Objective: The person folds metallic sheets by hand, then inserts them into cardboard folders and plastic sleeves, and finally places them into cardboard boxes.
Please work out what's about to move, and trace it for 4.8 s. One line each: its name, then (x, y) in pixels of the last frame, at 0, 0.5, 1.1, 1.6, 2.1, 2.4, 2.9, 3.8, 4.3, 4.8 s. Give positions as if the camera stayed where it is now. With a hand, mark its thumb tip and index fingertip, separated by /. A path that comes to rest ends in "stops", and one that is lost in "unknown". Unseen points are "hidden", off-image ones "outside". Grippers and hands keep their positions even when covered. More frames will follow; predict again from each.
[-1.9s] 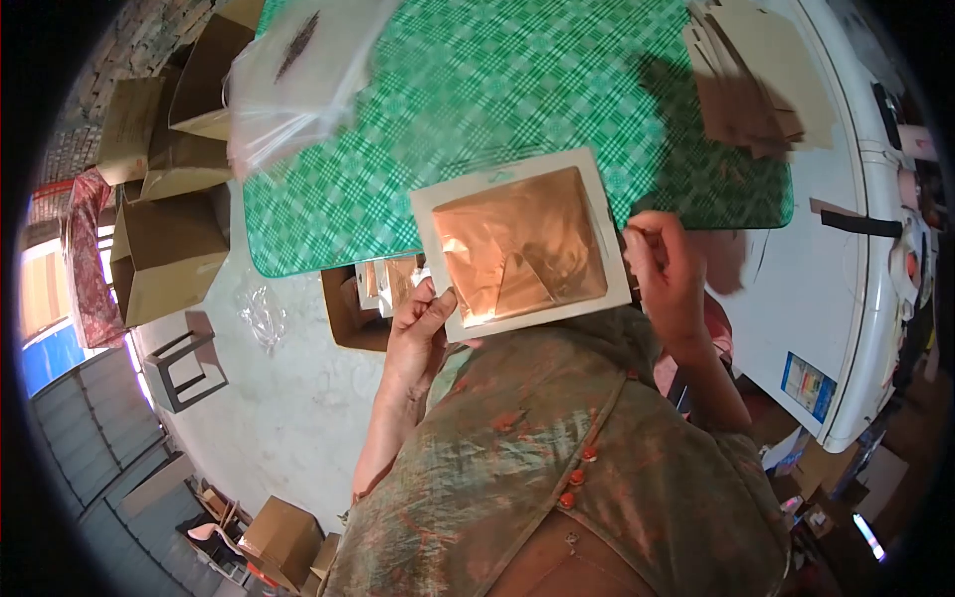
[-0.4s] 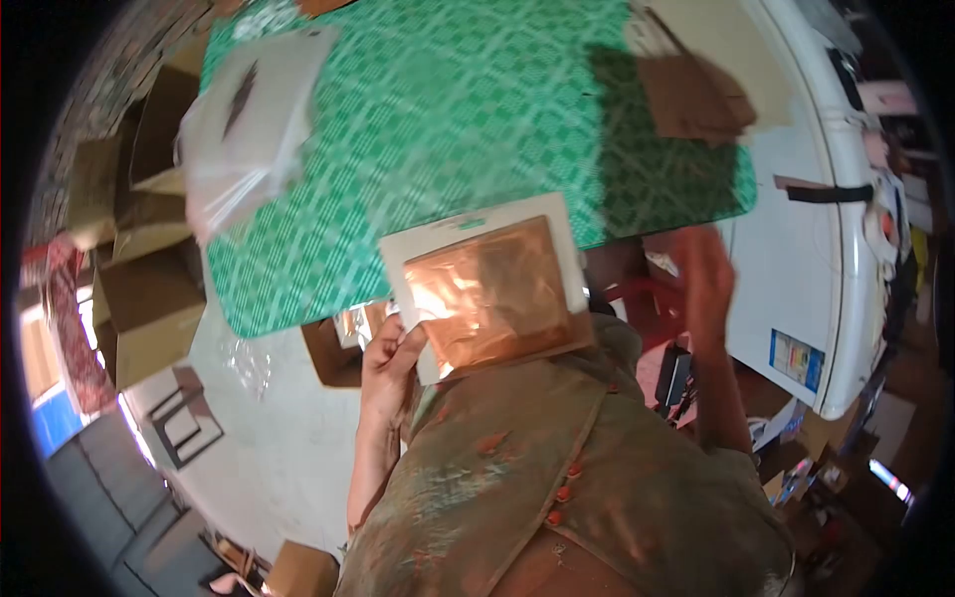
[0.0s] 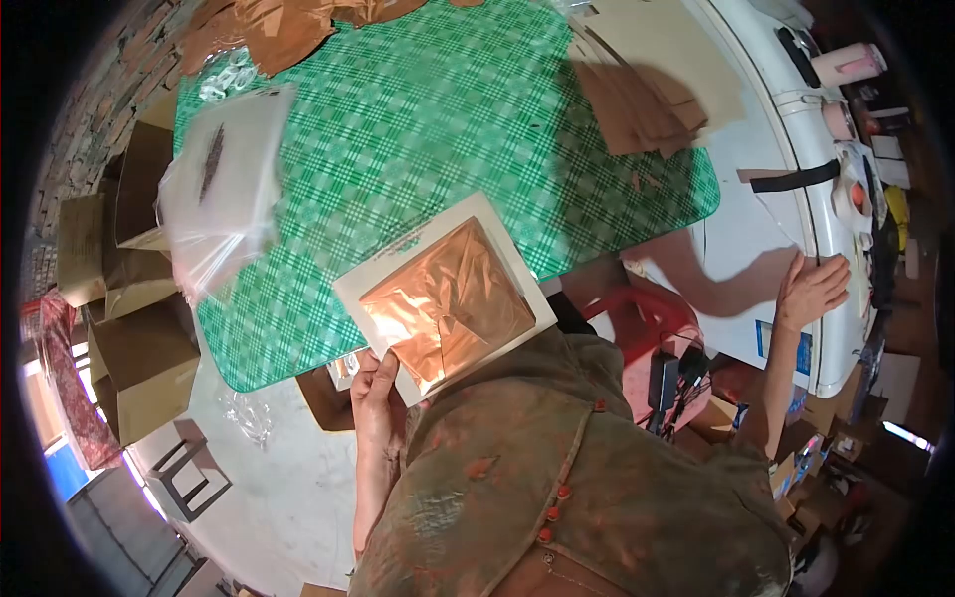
copper foil on card in clear plastic sleeve: (445, 298) (442, 299) (442, 293) (440, 294) (439, 284) (438, 288) (449, 308) (463, 333) (454, 337) (455, 326)
left hand: (385, 351)/(395, 334) (382, 352)/(395, 340) (381, 350)/(390, 338) (381, 353)/(392, 345) (379, 350)/(388, 336) (385, 353)/(390, 342) (384, 354)/(400, 351) (408, 388)/(411, 372) (411, 393)/(414, 371) (407, 385)/(420, 373)
right hand: (803, 247)/(841, 254) (822, 289)/(850, 303) (799, 196)/(818, 170) (727, 29)/(741, 2) (702, 18)/outside (736, 58)/(726, 14) (642, 293)/(645, 291) (539, 319)/(552, 336) (527, 324)/(513, 317) (528, 314)/(526, 324)

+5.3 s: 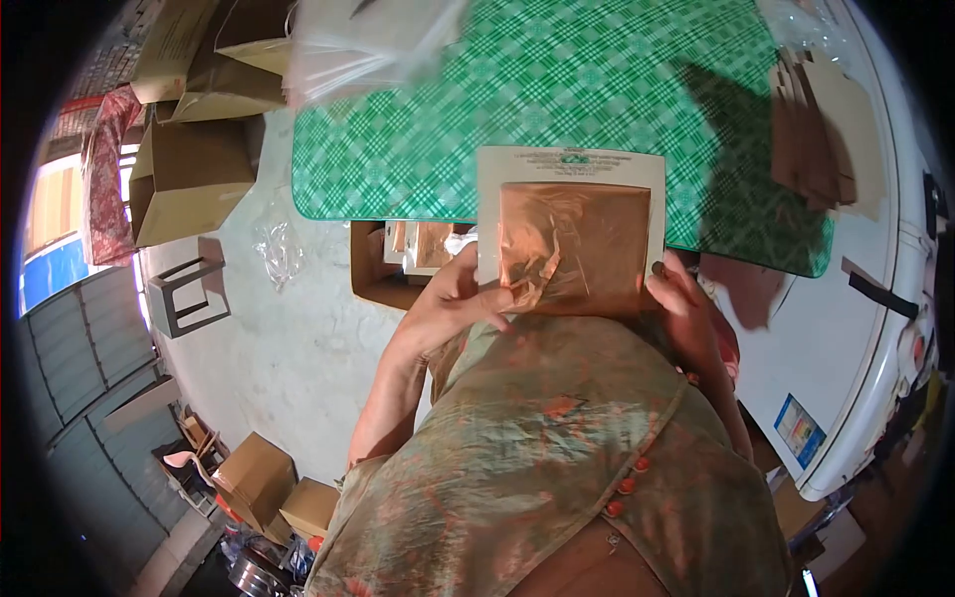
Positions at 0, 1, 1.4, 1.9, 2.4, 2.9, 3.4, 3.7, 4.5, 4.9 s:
copper foil on card in clear plastic sleeve: (571, 234) (577, 216) (576, 217) (566, 215) (563, 208) (567, 204) (558, 195) (564, 198) (561, 191) (562, 202)
left hand: (510, 295)/(512, 251) (501, 261)/(510, 236) (503, 266)/(517, 261) (507, 288)/(510, 238) (497, 268)/(508, 241) (503, 267)/(511, 236) (500, 255)/(510, 230) (502, 253)/(512, 232) (511, 264)/(515, 231) (501, 276)/(503, 239)
right hand: (646, 285)/(636, 266) (640, 280)/(633, 262) (648, 272)/(626, 259) (646, 271)/(631, 274) (639, 276)/(624, 255) (626, 287)/(661, 254) (570, 271)/(595, 211) (564, 278)/(580, 211) (558, 258)/(571, 201) (653, 289)/(667, 265)

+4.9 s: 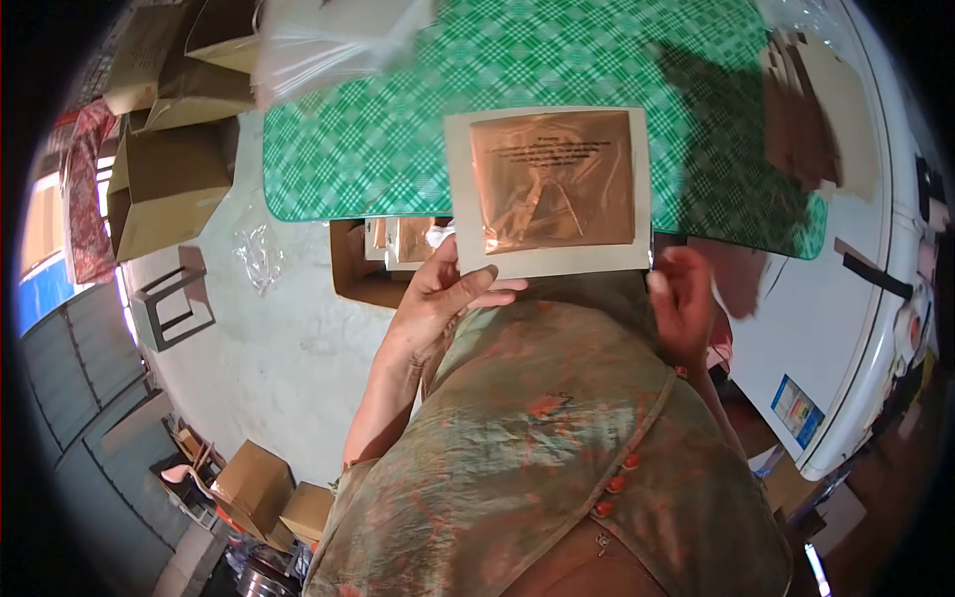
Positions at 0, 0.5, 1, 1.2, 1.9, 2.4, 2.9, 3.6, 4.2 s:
copper foil on card in clear plastic sleeve: (551, 190) (556, 186) (553, 178) (556, 169) (615, 65) (612, 56) (610, 49) (598, 58) (596, 58)
left hand: (489, 271)/(489, 231) (499, 275)/(499, 234) (495, 264)/(502, 248) (496, 254)/(507, 249) (523, 168)/(506, 123) (613, 134)/(649, 99) (610, 120)/(649, 93) (598, 135)/(641, 108) (609, 118)/(639, 63)
right hand: (649, 277)/(663, 252) (635, 255)/(614, 243) (632, 251)/(616, 249) (643, 240)/(626, 249) (637, 216)/(663, 174) (586, 217)/(607, 164) (585, 216)/(600, 162) (596, 233)/(602, 190) (638, 186)/(683, 126)

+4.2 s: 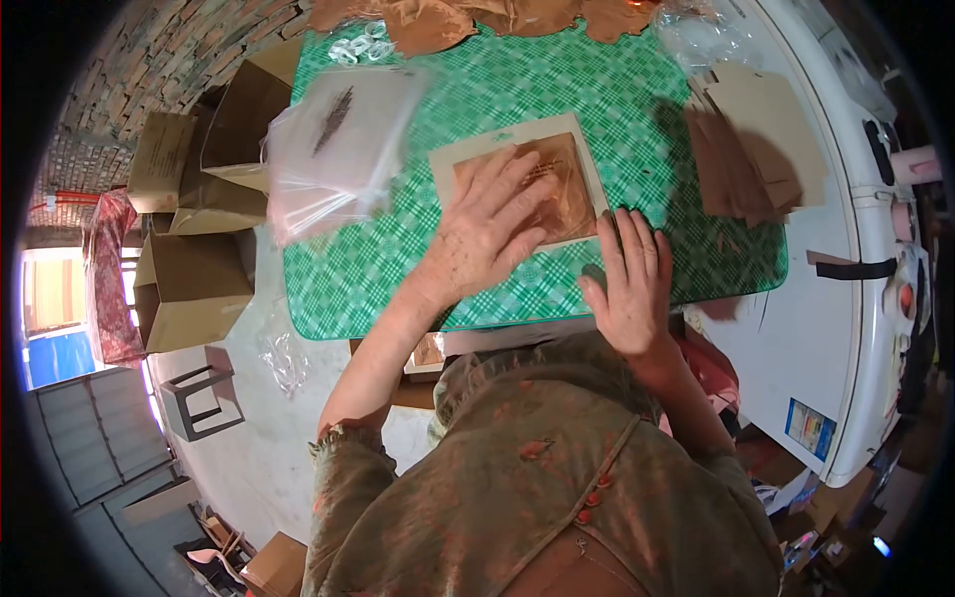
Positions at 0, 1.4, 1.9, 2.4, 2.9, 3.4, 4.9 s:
copper foil on card in clear plastic sleeve: (519, 188) (508, 186) (517, 190) (517, 194) (519, 193) hidden (518, 213)
left hand: (539, 235)/(552, 182) (549, 247)/(565, 192) (553, 255)/(570, 200) (558, 267)/(574, 212) (559, 278)/(579, 221) unknown
right hand: (581, 280)/(606, 220) (578, 275)/(582, 244) (571, 298)/(576, 262) (577, 304)/(578, 271) (612, 287)/(609, 257) (624, 296)/(616, 277) (608, 376)/(611, 335)

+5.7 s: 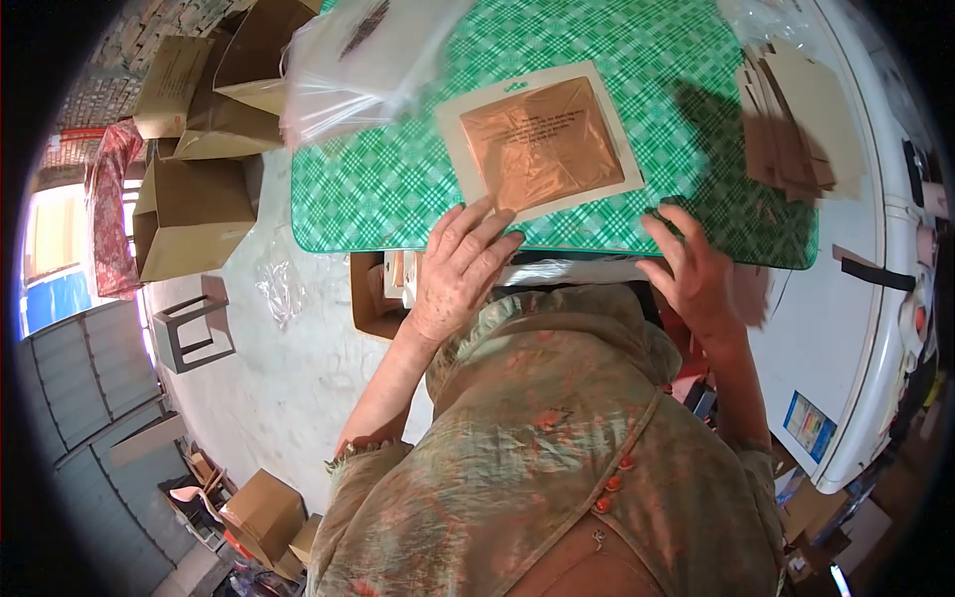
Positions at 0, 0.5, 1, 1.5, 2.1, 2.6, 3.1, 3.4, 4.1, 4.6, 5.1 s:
copper foil on card in clear plastic sleeve: (540, 143) (535, 170) (533, 187) (532, 187) (531, 185) (534, 186) (511, 198) (498, 197) (365, 235) (339, 303) hidden
left hand: (503, 257)/(517, 234) (485, 252)/(484, 244) (479, 250)/(479, 244) (480, 245)/(483, 232) (462, 251)/(461, 223) (479, 250)/(497, 258) (466, 266)/(483, 268) (453, 268)/(467, 262) (298, 281)/(312, 268) (314, 329)/(318, 326) (298, 319)/(297, 317)
right hand: (641, 267)/(646, 220) (632, 264)/(633, 225) (623, 251)/(630, 245) (619, 237)/(634, 242) (633, 223)/(626, 198) (631, 225)/(620, 197) (595, 162)/(601, 132) (570, 136)/(567, 125) (496, 202)/(497, 197) (615, 64)/(606, 66) outside

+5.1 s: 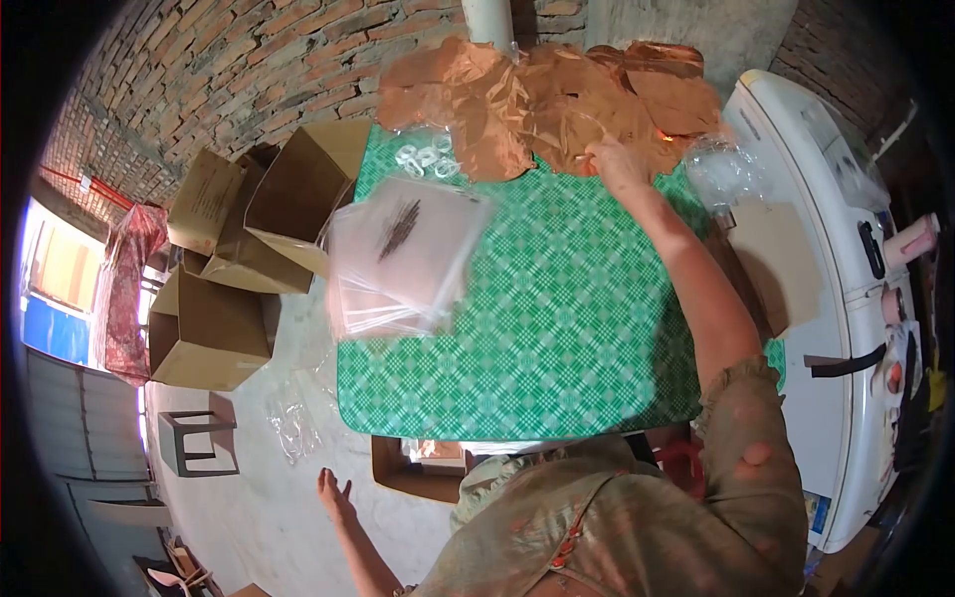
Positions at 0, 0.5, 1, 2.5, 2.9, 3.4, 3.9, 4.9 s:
loose copper foil sheet: (582, 109) (582, 109) (582, 109) (579, 99) (577, 84) (582, 83) (573, 27) (460, 15)
left hand: (325, 470)/(322, 467) (378, 225)/(361, 176) (423, 223)/(437, 226) (486, 138)/(487, 114) (563, 111)/(558, 112) (559, 93)/(554, 89) outside outside
right hand: (594, 163)/(591, 155) (507, 158)/(504, 169) (480, 163)/(475, 163) (592, 136)/(598, 141) (591, 105)/(598, 102) (567, 135)/(571, 119) (544, 113)/(573, 90) (559, 64)/(544, 80)

